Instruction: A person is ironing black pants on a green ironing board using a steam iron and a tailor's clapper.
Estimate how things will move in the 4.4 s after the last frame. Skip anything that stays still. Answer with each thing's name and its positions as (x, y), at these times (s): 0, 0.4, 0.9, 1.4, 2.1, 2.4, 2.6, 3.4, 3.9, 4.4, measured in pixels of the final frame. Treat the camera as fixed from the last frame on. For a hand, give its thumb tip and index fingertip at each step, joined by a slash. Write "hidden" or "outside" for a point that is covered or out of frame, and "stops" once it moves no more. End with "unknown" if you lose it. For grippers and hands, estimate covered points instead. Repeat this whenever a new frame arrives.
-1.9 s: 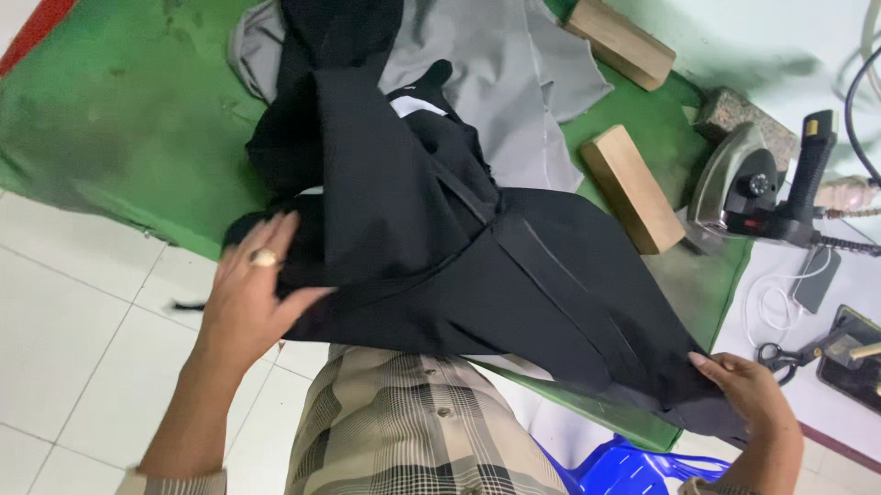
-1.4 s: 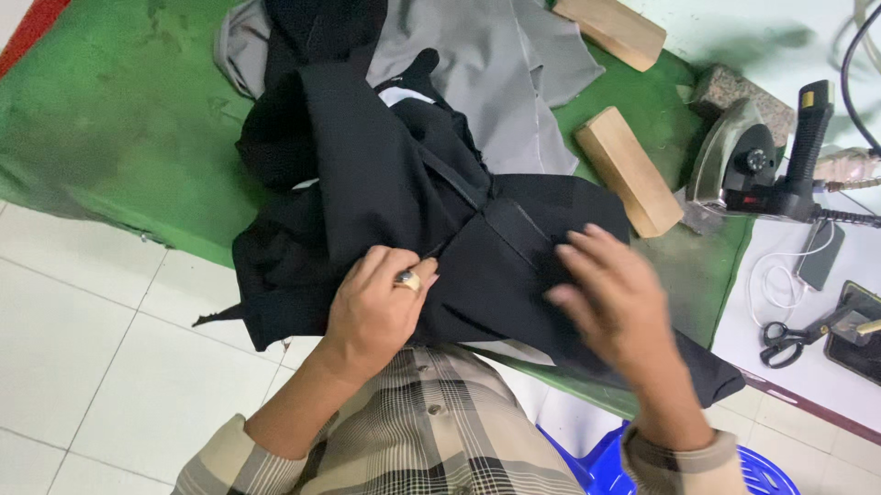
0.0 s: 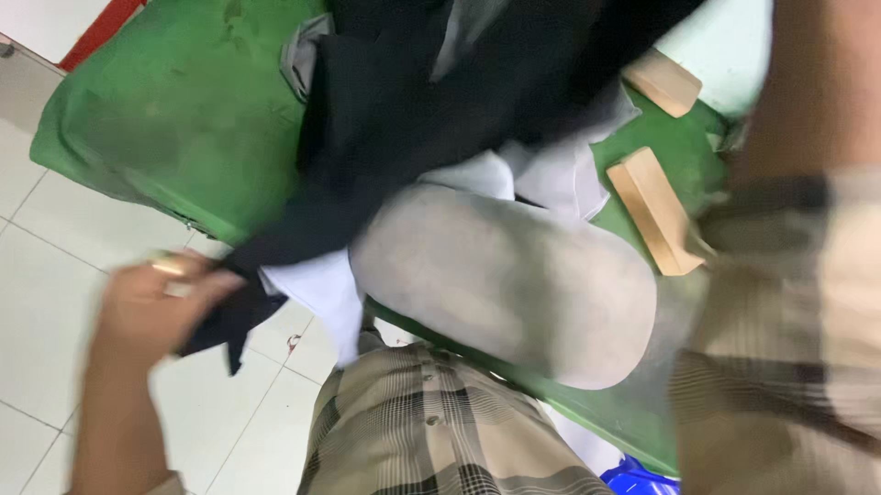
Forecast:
black pants: (406, 117) (334, 111) (335, 59) (274, 63) (290, 80) (365, 221) (419, 226) (389, 193) (475, 253) (492, 231)
left hand: (234, 286)/(224, 289) (192, 99)/(210, 116) (334, 184)/(331, 177) (124, 107)/(115, 103) (367, 192)/(293, 254) (509, 401)/(488, 355) (560, 477)/(572, 377) (253, 213)/(244, 239) (389, 323)/(394, 346) (355, 150)/(351, 191)

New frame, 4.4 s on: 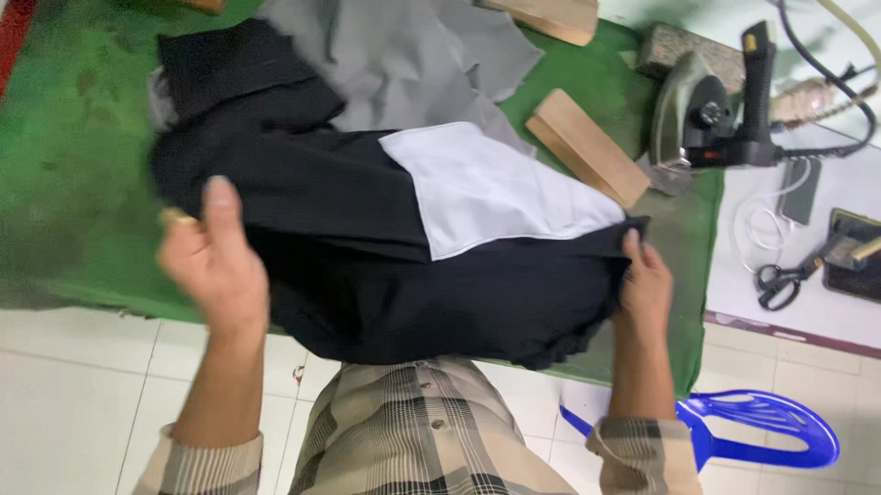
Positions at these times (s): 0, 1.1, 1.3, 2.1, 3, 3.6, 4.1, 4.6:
black pants: (406, 227) (398, 225) (393, 232) (374, 229) (380, 222) (394, 224) (396, 220) (397, 216)
left hand: (227, 195)/(243, 236) (353, 382)/(346, 375) (326, 301)/(324, 297) (323, 234)/(326, 228) (343, 226)/(345, 218) (401, 263)/(395, 230) (397, 265)/(418, 241) (400, 271)/(428, 237)
right hand: (628, 237)/(620, 247) (572, 269)/(577, 263) (620, 238)/(627, 237) (385, 249)/(389, 235) (376, 251)/(365, 227) (494, 285)/(496, 247) (520, 297)/(534, 266) (489, 293)/(497, 266)

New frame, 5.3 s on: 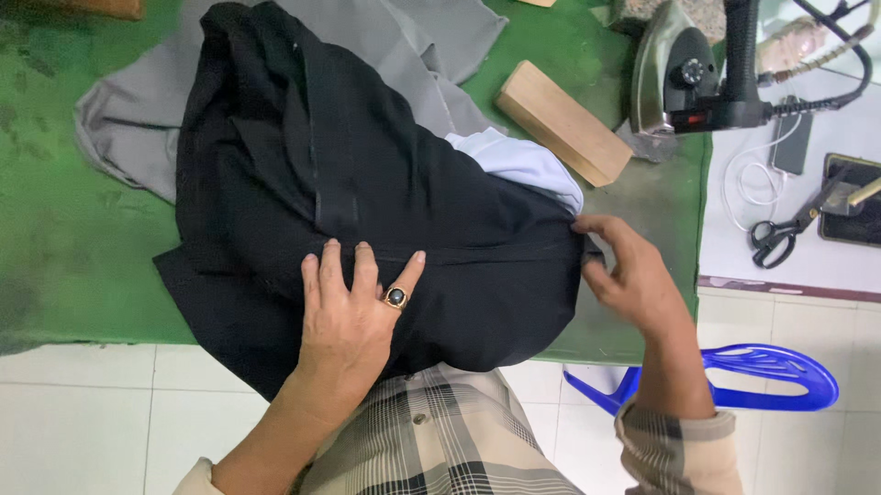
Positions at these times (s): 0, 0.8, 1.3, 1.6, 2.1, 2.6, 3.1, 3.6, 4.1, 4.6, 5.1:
black pants: (372, 213) (366, 215) (364, 227) (364, 227) (364, 227) (364, 227) (364, 227) (364, 227) (364, 227) (364, 227) (353, 226)
steam iron: (695, 80) (695, 80) (695, 80) (695, 80) (695, 96) (441, 276) (380, 266) (359, 265) (314, 261) (618, 172) (697, 83)
left hand: (376, 294)/(422, 259) (385, 289)/(428, 261) (370, 290)/(359, 256) (371, 284)/(359, 252) (315, 281)/(283, 244) (297, 276)/(256, 244) (183, 319)/(172, 283) (275, 350)/(281, 336) (283, 358)/(289, 344) (345, 374)/(328, 336) unknown
right hand: (589, 265)/(577, 236) (615, 286)/(614, 245) (523, 315)/(551, 266) (660, 177)/(656, 172) (705, 20)/(708, 45) (456, 289)/(491, 258) (374, 282)/(423, 243) (354, 279)/(403, 238) (279, 289)/(334, 238) (627, 99)/(700, 141) outside/(730, 39)

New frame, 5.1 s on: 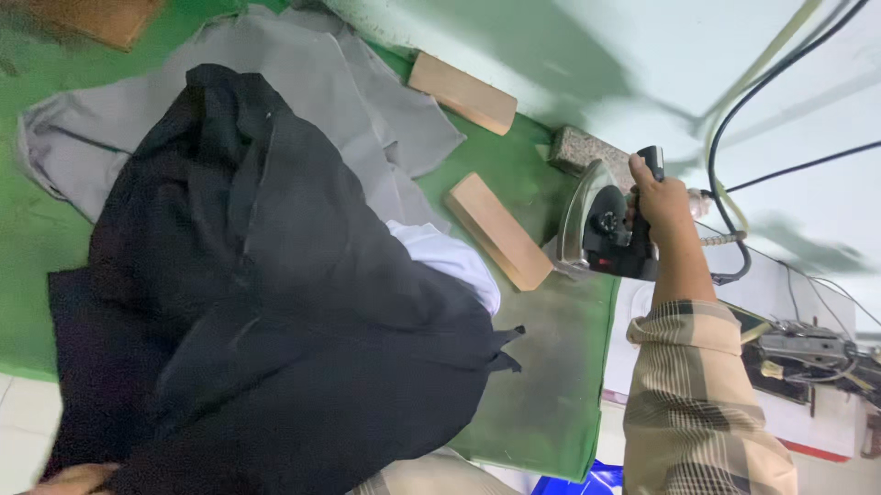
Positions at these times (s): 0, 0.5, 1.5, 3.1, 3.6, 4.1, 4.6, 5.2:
black pants: (288, 287) (273, 284) (285, 241) (122, 175) (138, 201) (152, 197) (207, 244) (279, 305)
gray oval padded pressing board: hidden hidden hidden (364, 331) (459, 306) (453, 279) (427, 308) (493, 311)
right hand: (633, 160)/(635, 197) (630, 157)/(664, 155) (500, 332)/(517, 296) (328, 366)/(368, 262) (421, 336)/(490, 287) (388, 368)/(448, 282) (443, 412)/(427, 339) (475, 385)/(470, 371)

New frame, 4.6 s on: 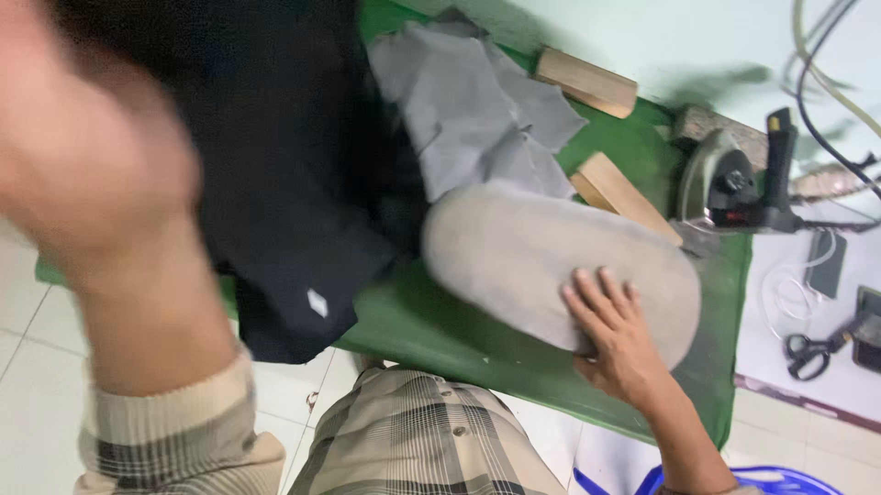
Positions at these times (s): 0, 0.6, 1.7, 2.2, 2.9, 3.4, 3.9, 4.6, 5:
black pants: (369, 220) (446, 269) (256, 298) (503, 295) (488, 284) (486, 273) (487, 275) (506, 282) (505, 282)
gray oval padded pressing board: (562, 272) (593, 216) stops
right hand: (578, 369)/(567, 298) (620, 336)/(613, 324) outside/(278, 481) (739, 334)/(777, 314) (596, 368)/(671, 312) (546, 309)/(550, 302) (562, 310)/(560, 308) (591, 325)/(592, 317) (592, 314)/(589, 308)

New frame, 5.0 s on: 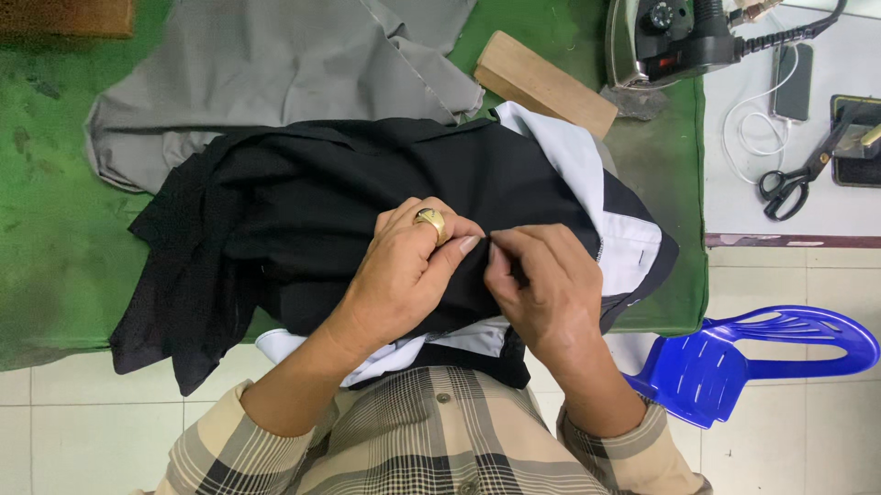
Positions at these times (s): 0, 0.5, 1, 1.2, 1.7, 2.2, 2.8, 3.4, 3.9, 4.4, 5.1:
black pants: (392, 241) (396, 235) (395, 235) (397, 235) (395, 237) (388, 239) (408, 239) (403, 233) (404, 236) (423, 232) (415, 239)
left hand: (470, 246)/(481, 244) (473, 247)/(481, 241) (474, 250)/(482, 247) (476, 248)/(483, 244) (474, 246)/(477, 242) (469, 248)/(467, 249) (481, 248)/(486, 260) (484, 242)/(475, 256) (487, 235)/(478, 252) (490, 247)/(468, 263) (500, 253)/(495, 277)
right hand: (502, 246)/(496, 240) (511, 259)/(504, 252) (503, 238)/(510, 240) (533, 226)/(531, 232) (487, 237)/(504, 244) (612, 193)/(616, 205) (526, 250)/(520, 241) (497, 241)/(504, 248) (517, 261)/(517, 262) (532, 254)/(535, 241) (535, 276)/(550, 271)

